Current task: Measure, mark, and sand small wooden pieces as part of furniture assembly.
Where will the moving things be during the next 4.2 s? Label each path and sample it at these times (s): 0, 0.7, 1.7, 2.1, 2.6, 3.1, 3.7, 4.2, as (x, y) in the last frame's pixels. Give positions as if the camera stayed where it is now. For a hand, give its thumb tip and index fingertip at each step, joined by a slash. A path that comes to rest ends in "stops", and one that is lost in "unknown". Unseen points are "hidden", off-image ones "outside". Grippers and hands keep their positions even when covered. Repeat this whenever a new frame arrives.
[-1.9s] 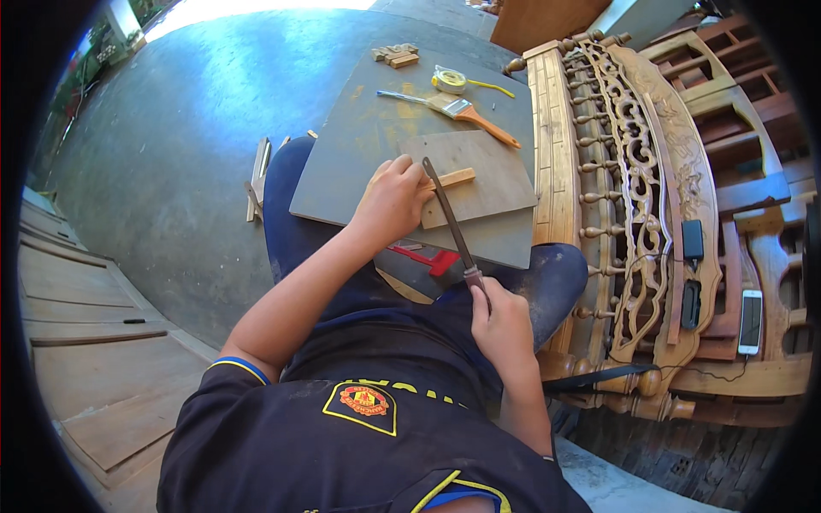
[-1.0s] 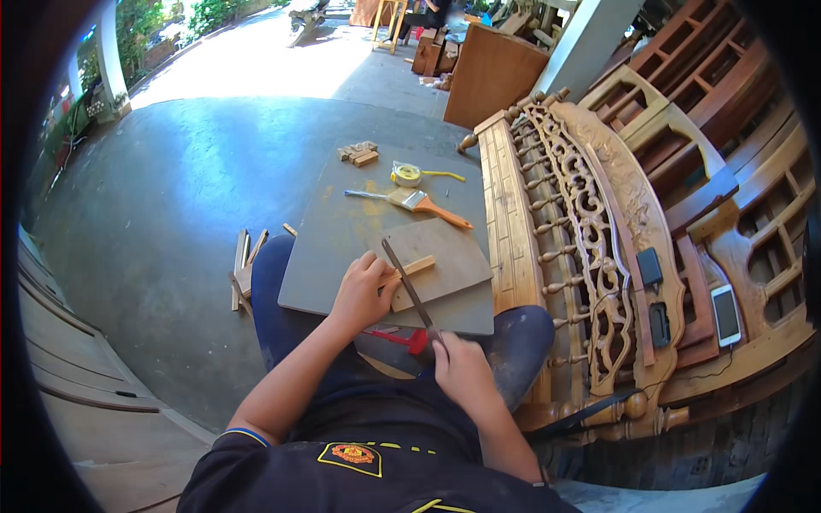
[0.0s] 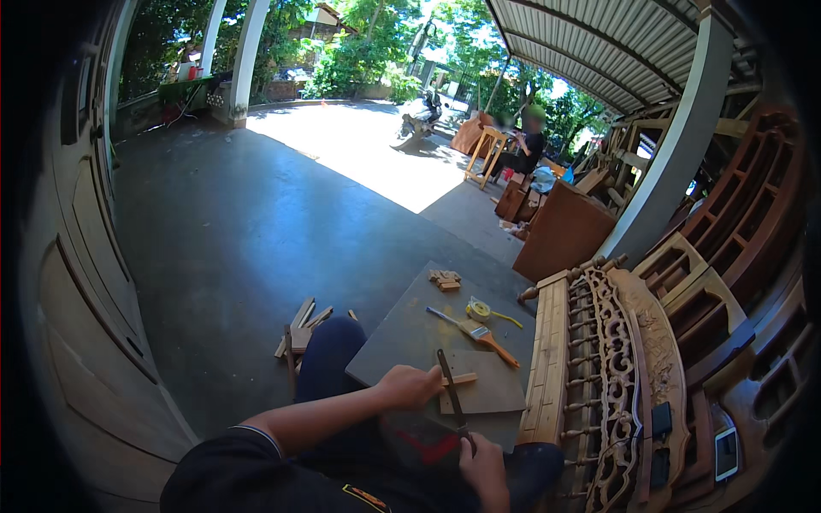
metal saw blade: (450, 387) (459, 404) (451, 381) (455, 399) (454, 387) (456, 405) (458, 415) (457, 411)
reddish-brown sandpaper: (467, 440) (478, 454) (460, 430) (467, 454) (462, 438) (467, 461) (465, 473) (462, 467)
left hand: (442, 388)/(432, 376) (442, 388)/(433, 371) (442, 401)/(429, 387) (443, 399)/(429, 386) (444, 407)/(432, 392) (441, 398)/(428, 386) stops
right hand: (464, 439)/(465, 439) (473, 454)/(474, 445) (462, 439)/(461, 442) (464, 451)/(464, 452) (459, 437)/(461, 442) (463, 458)/(464, 461) (466, 471)/(465, 469) (461, 465)/(462, 463)

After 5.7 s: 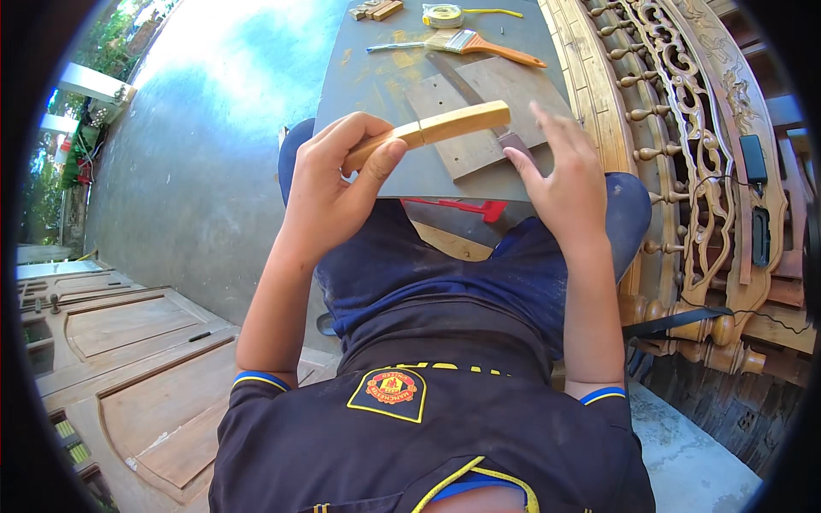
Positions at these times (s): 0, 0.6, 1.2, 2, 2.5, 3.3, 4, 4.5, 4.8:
small light wooden stick: (417, 133) (466, 224) (456, 260) (457, 262) hidden hidden (464, 292) (456, 258) (461, 273)
left hand: (403, 143)/(385, 144) (456, 238)/(447, 215) (449, 265)/(436, 259) (459, 278)/(443, 275) (464, 293)/(445, 290) (464, 298)/(448, 296) (468, 297)/(448, 293) (441, 274)/(438, 243) (442, 285)/(434, 267)
right hand: (512, 151)/(535, 110) (467, 241)/(476, 212) (459, 267)/(471, 262) (463, 267)/(469, 265) (464, 284)/(473, 283) (463, 290)/(472, 290) (464, 283)/(473, 282) (470, 273)/(479, 242) (463, 284)/(464, 257)

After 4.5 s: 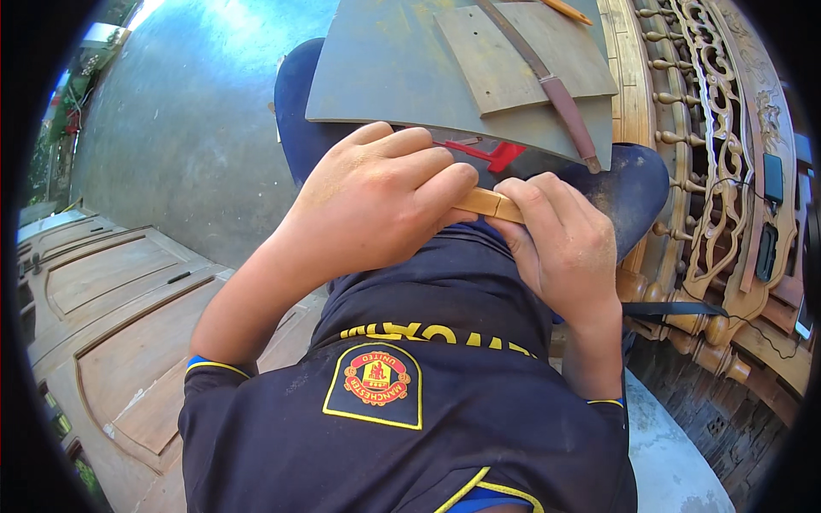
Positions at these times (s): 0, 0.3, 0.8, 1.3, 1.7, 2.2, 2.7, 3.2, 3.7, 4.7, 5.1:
small light wooden stick: (480, 201) (480, 220) (455, 275) (455, 281) (439, 254) (447, 182) (515, 56) (522, 15) (519, 26) (544, 21) (618, 36)
small light wooden offcut: hidden hidden hidden hidden (510, 259) (541, 194) (595, 85) (548, 18) (557, 8) stops
left hand: (460, 218)/(462, 181) (455, 231)/(450, 209) (442, 284)/(431, 267) (439, 289)/(431, 274) (438, 264)/(417, 259) (463, 197)/(458, 181) (518, 83)/(517, 48) (527, 30)/(528, 2) (514, 45)/(517, 13) (461, 34)/(461, 32) (516, 52)/(526, 39)
right hand: (491, 221)/(508, 188) (479, 232)/(486, 202) (457, 286)/(479, 280) (460, 291)/(477, 280) (495, 258)/(511, 261) (515, 204)/(529, 172) (573, 89)/(586, 59) (560, 50)/(561, 24) (536, 39)/(539, 15) (575, 22)/(579, 27) (641, 21)/(634, 16)

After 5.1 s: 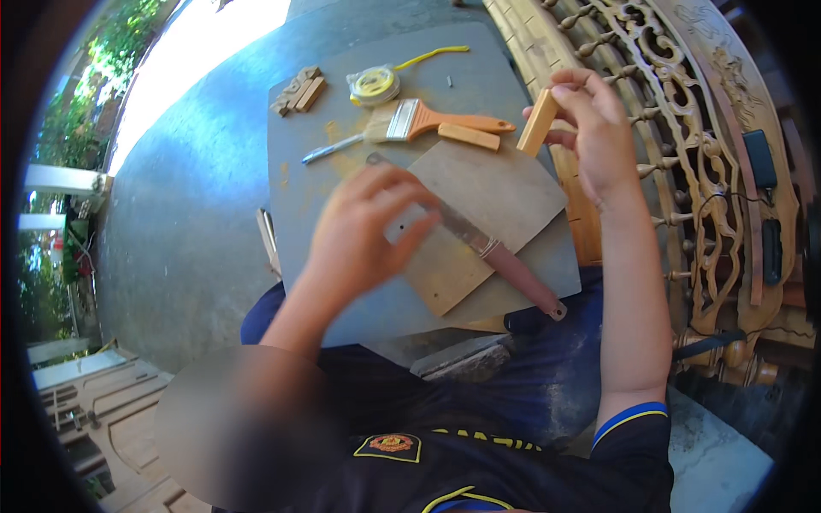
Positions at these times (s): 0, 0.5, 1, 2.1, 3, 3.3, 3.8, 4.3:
metal saw blade: (449, 217) (326, 212) (298, 217) (300, 258) (305, 230) (297, 202) (303, 192) (301, 187)
reddish-brown sandpaper: (522, 278) (482, 203) (405, 160) (423, 171) (402, 167) (384, 157) (404, 168) (405, 163)
small light wooden stick: (538, 123) (505, 116) (483, 145) hidden hidden hidden hidden hidden
left hand: (433, 223)/(437, 203) (453, 223)/(465, 188) (394, 185)/(384, 169) (389, 205)/(394, 194) (350, 189)/(352, 166) (332, 179)/(334, 156) (349, 191)/(353, 177) (361, 205)/(358, 201)
right hand: (556, 86)/(546, 80) (517, 82)/(507, 75) (479, 112)/(463, 114) (446, 128)/(451, 146) (440, 141)/(442, 136) (432, 163)/(429, 143) (442, 144)/(442, 136) (439, 137)/(455, 143)

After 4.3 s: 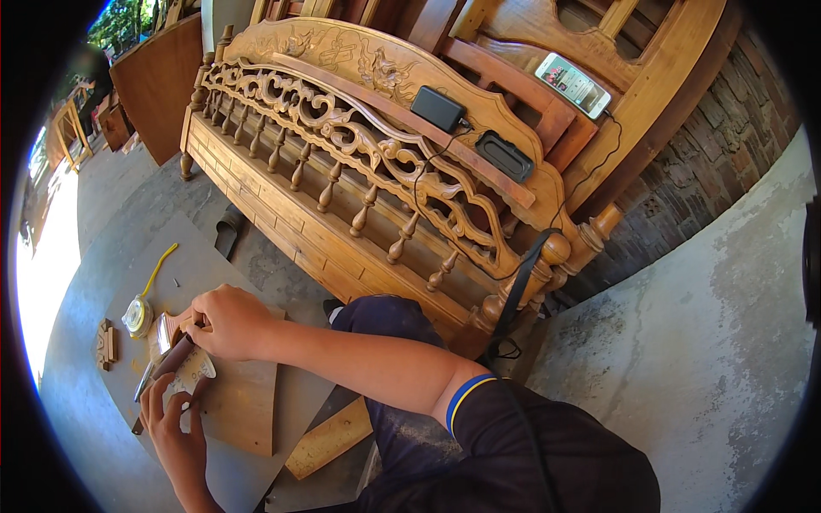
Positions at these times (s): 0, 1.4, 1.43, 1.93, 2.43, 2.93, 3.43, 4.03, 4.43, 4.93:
metal saw blade: (142, 418) (146, 408) (146, 408) (146, 411) (167, 391) (143, 400) (132, 387) (149, 330) (139, 352) (142, 403)
reddish-brown sandpaper: (182, 364) (183, 367) (183, 368) (185, 372) (198, 377) (158, 359) (182, 359) (199, 369) (207, 390) (190, 380)
small light wooden stick: hidden hidden hidden hidden (217, 353) (214, 376) (219, 359) (223, 342) (223, 340) (205, 336)
left hand: (188, 409)/(182, 407) (194, 405)/(190, 405) (194, 405)/(190, 405) (195, 403)/(192, 399) (211, 408)/(197, 393) (179, 403)/(158, 378) (167, 398)/(181, 400) (205, 397)/(198, 409) (210, 410)/(192, 423) (164, 389)/(161, 396)
right hand: (191, 330)/(205, 324) (185, 331)/(198, 327) (184, 332)/(197, 328) (190, 338)/(187, 330) (189, 349)/(201, 358) (183, 377)/(190, 380) (206, 384)/(214, 381) (231, 351)/(218, 339) (227, 369)/(201, 333) (204, 378)/(188, 331)

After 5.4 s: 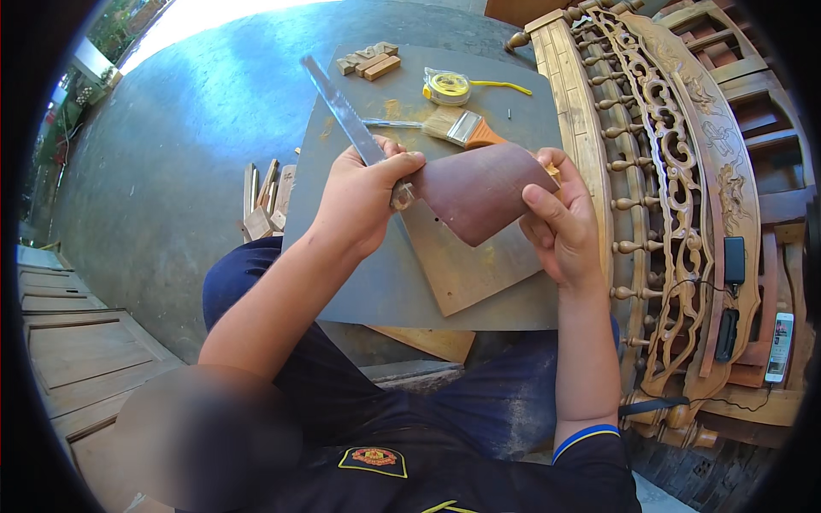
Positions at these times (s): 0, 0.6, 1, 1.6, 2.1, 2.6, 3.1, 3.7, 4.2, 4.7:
metal saw blade: (354, 128) (403, 121) (444, 113) (475, 150) (452, 150) stops
reddish-brown sandpaper: (481, 191) (478, 213) (471, 228) (469, 230) (477, 237) (456, 208) (470, 191) stops
small light wooden stick: (552, 173) (535, 192) (522, 204) (525, 205) (512, 215) (522, 197) (515, 199) (513, 199) (513, 199) (525, 207)
left hand: (414, 149)/(392, 155) (441, 197)/(395, 192) (424, 212)/(397, 206) (421, 210)/(414, 189) (474, 256)/(470, 191) (484, 240)/(480, 181) (479, 223)/(479, 211) (481, 231)/(482, 225) (475, 234)/(478, 227) (468, 214)/(461, 209)
right hand: (530, 196)/(540, 169) (500, 196)/(516, 183) (482, 224)/(516, 199) (486, 224)/(527, 194) (498, 228)/(503, 199) (521, 195)/(519, 163) (518, 193)/(511, 160) (521, 185)/(497, 172) (517, 194)/(501, 171) (538, 196)/(502, 178)

